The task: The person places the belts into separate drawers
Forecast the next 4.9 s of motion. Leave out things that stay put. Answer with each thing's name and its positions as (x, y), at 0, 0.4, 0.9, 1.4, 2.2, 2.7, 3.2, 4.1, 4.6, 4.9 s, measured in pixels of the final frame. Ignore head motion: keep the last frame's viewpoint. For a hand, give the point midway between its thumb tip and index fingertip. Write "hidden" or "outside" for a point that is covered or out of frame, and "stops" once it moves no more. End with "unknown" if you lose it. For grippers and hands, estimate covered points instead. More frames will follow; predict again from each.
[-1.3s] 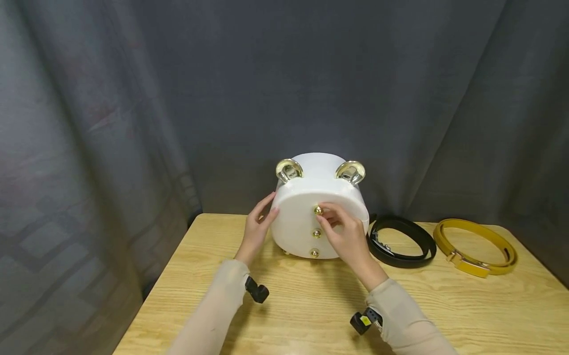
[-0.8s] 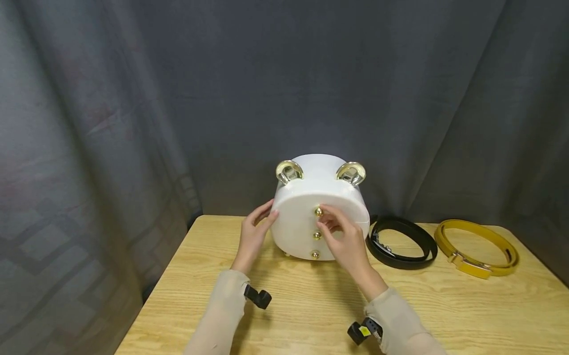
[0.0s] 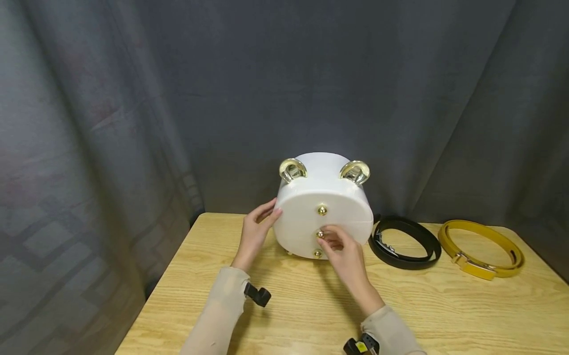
white middle drawer with gold knob: (319, 230) (320, 230) (319, 231) (319, 233) (320, 243) (319, 252) (320, 263) (323, 275) stops
right hand: (323, 237) (321, 236) (321, 237) (320, 241) (320, 254) (319, 264) (320, 277) (324, 290) stops

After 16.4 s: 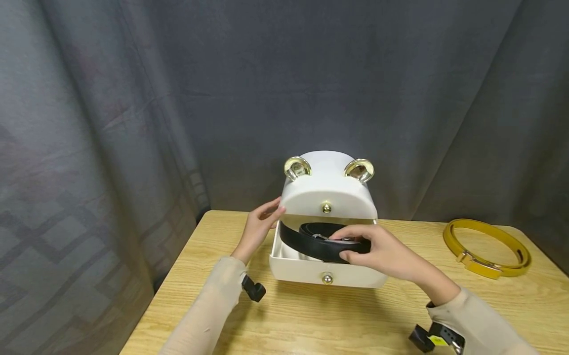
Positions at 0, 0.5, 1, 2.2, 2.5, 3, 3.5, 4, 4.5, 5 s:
right hand: (339, 251) (335, 249) (332, 255) (334, 268) (335, 262) (338, 244) (347, 250) (351, 256) (357, 269) (349, 282)

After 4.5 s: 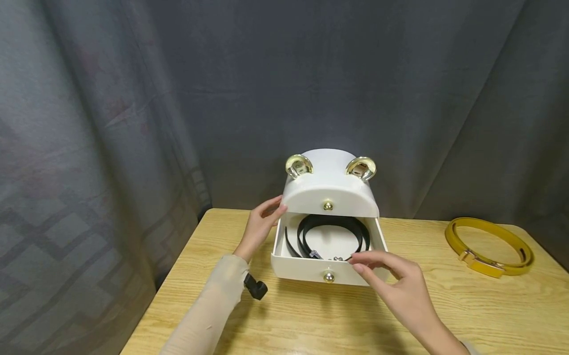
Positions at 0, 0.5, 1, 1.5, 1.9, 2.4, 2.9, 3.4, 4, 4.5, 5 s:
white middle drawer with gold knob: (330, 269) (330, 269) (330, 269) (330, 269) (330, 270) (330, 270) (329, 267) (327, 262) (328, 256) (329, 253) (328, 248)
right hand: (358, 267) (350, 280) (339, 288) (335, 287) (333, 284) (333, 282) (331, 280) (330, 276) (331, 269) (331, 264) (331, 260)

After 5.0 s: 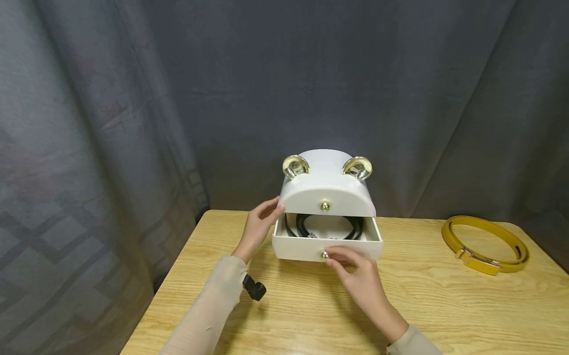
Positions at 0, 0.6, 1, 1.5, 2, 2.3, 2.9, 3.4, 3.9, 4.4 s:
white middle drawer with gold knob: (325, 248) (325, 242) (325, 239) (325, 236) (324, 232) (325, 232) (324, 229) stops
right hand: (329, 259) (330, 253) (329, 249) (330, 244) (329, 241) (329, 241) (328, 237) (327, 235) stops

